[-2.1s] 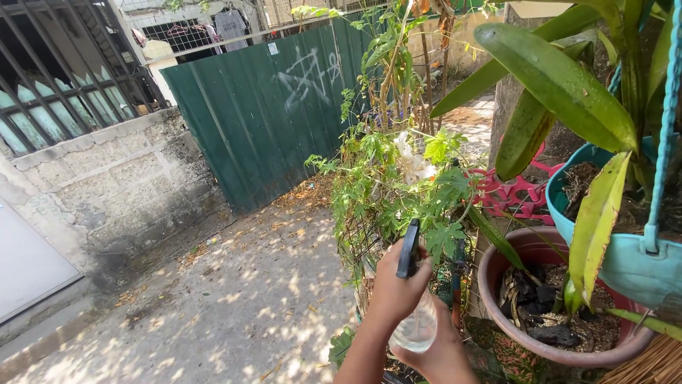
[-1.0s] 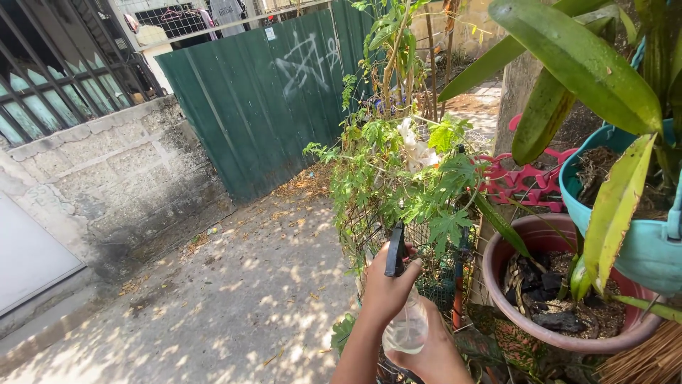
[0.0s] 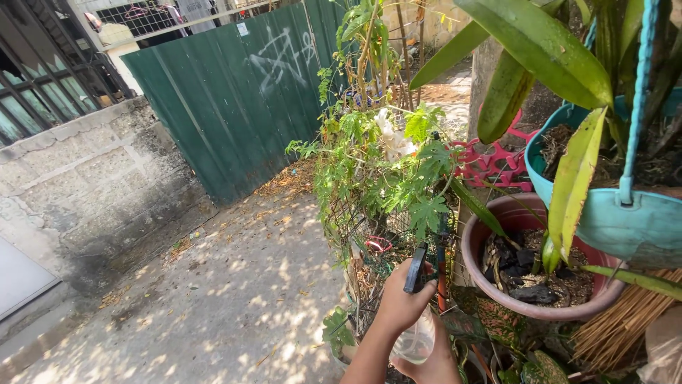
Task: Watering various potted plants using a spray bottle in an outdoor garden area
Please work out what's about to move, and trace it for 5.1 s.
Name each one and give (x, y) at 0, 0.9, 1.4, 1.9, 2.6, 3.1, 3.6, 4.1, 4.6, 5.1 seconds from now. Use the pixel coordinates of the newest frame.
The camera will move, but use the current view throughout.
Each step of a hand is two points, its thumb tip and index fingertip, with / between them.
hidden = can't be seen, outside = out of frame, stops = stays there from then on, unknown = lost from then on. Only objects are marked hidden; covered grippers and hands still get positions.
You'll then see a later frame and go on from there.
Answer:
clear spray bottle with black trigger: (415, 316) (438, 317) (462, 351) outside (409, 351) (414, 345) (401, 338) (400, 338) (425, 345) (439, 371)
left hand: (431, 284)/(431, 275) (454, 278)/(457, 276) (489, 365)/(474, 338) outside/(457, 383) (424, 367)/(413, 344) (431, 368)/(416, 326) (417, 357)/(407, 319) (415, 360)/(405, 321) (433, 361)/(428, 331) outside/(412, 339)
right hand: (398, 360)/(429, 310) (422, 362)/(456, 311) (490, 355)/(446, 351) (430, 382)/(456, 343) (393, 333)/(399, 312) (404, 331)/(408, 315) (391, 324)/(396, 306) (390, 323)/(397, 302) (414, 323)/(425, 308) (425, 338)/(437, 312)

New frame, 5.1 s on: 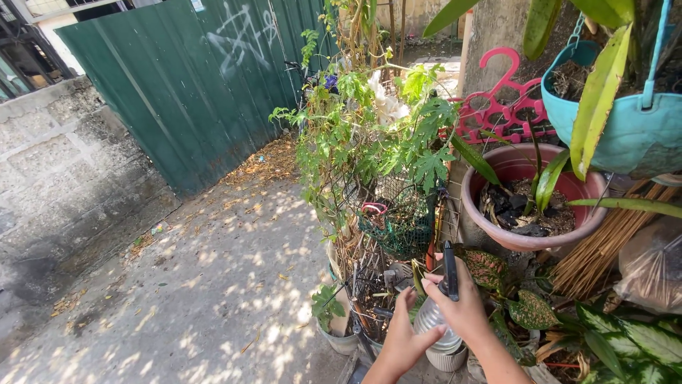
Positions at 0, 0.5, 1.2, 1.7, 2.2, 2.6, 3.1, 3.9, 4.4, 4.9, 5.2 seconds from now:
clear spray bottle with black trigger: (440, 310) (438, 338) (444, 343) (447, 345) (448, 346) (449, 345) (487, 328) (507, 338) (530, 346) (558, 352) (564, 352)
left hand: (444, 327)/(411, 288) (450, 363)/(426, 334) (455, 370)/(433, 344) (459, 373)/(434, 341) (459, 375)/(437, 346) (459, 373)/(435, 343) (491, 369)/(466, 316) outside/(481, 322) outside/(501, 328) outside/(527, 336) outside/(530, 334)
right hand: (426, 282)/(435, 259) (422, 307)/(426, 295) (429, 310)/(431, 295) (432, 312)/(435, 301) (433, 313)/(435, 303) (433, 312)/(436, 303) (481, 292)/(492, 282) (505, 296)/(513, 289) (530, 302)/(538, 294) (548, 295)/(548, 292) (562, 298)/(565, 293)

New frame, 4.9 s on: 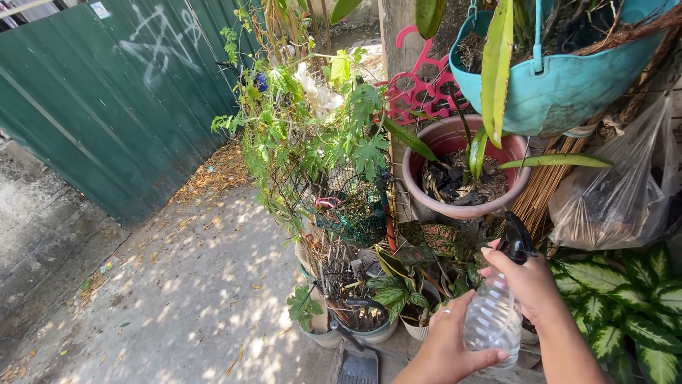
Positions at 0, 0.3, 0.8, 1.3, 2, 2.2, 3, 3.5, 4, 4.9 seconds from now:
clear spray bottle with black trigger: (499, 300) (504, 298) (515, 296) (494, 301) (524, 315) (593, 343) outside outside outside outside
left hand: (504, 358)/(473, 291) (508, 357)/(476, 289) (513, 351)/(485, 287) (498, 355)/(471, 295) (542, 359)/(498, 302) outside/(561, 318) outside (625, 374)/(611, 356) (570, 330)/(557, 316) (581, 324)/(569, 306)
right hand: (485, 251)/(486, 248) (497, 251)/(500, 245) (515, 250)/(517, 246) (482, 254)/(484, 250) (506, 281)/(500, 260) (576, 322)/(577, 274) outside outside outside outside

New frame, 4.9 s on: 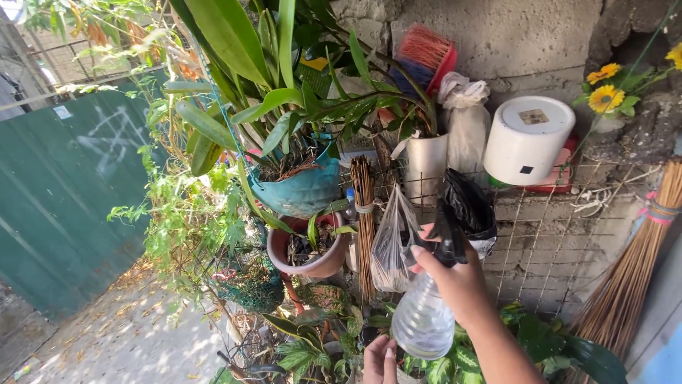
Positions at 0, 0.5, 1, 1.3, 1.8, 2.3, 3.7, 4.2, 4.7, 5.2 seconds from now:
clear spray bottle with black trigger: (429, 293) (454, 300) (557, 296) (579, 297) (590, 303) (597, 310) (394, 321) (379, 309) (382, 317) (385, 303)
left hand: (389, 351)/(386, 338) (398, 350)/(394, 337) (400, 353)/(395, 340) (404, 353)/(400, 341) (405, 355)/(401, 341) (408, 358)/(404, 343) unknown
right hand: (414, 252)/(417, 237) (440, 257)/(443, 249) (566, 247)/(580, 237) (592, 242)/(614, 231) (602, 246)/(619, 244) (614, 254)/(632, 254) (362, 297)/(368, 287) (358, 271)/(360, 259) (361, 281)/(361, 262) (366, 259)/(367, 243)

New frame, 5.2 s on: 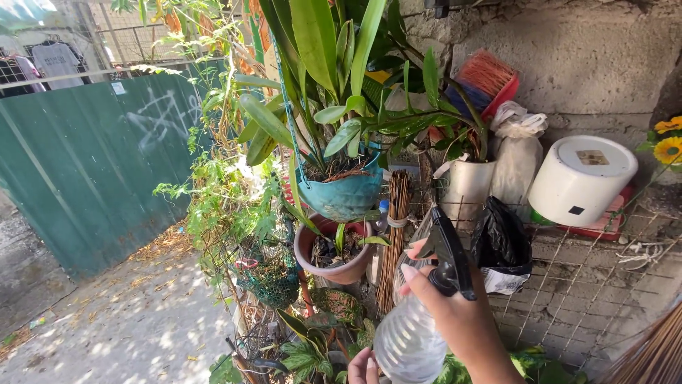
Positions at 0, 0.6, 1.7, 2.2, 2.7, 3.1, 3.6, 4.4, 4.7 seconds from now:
clear spray bottle with black trigger: (423, 315) (435, 299) (442, 298) (461, 316) (416, 338) (421, 330) (390, 353) (328, 336) (317, 338)
left hand: (370, 359)/(368, 350) (372, 356)/(371, 346) (374, 353)/(373, 344) (377, 354)/(376, 345) (376, 359)/(376, 349) (365, 359)/(366, 349) (339, 362)/(339, 352) (288, 337)/(289, 330) (283, 338)/(283, 330)
right hand: (408, 268)/(410, 252) (432, 250)/(433, 231) (435, 250)/(436, 246) (452, 273)/(457, 267) (391, 305)/(400, 288) (398, 289)/(403, 274) (368, 328)/(377, 319) (310, 323)/(318, 316) (303, 320)/(307, 314)

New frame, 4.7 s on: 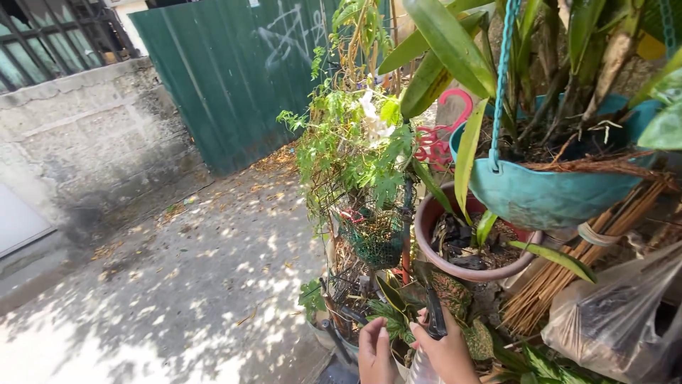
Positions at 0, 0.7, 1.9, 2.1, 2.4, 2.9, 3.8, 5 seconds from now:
clear spray bottle with black trigger: (428, 354) (440, 310) (397, 313) (392, 320) (391, 319) (409, 313) (403, 321) (399, 318)
left hand: (384, 331)/(385, 320) (415, 309)/(405, 294) (366, 321)/(363, 307) (367, 320)/(364, 308) (367, 307)/(363, 296) (402, 305)/(391, 288) (403, 318)/(394, 308) (402, 309)/(392, 302)
right hand: (413, 325)/(420, 318) (428, 277)/(430, 268) (391, 276)/(396, 270) (386, 287)/(392, 281) (379, 284)/(388, 275) (401, 276)/(409, 269) (388, 299)/(393, 295) (384, 293)/(389, 288)

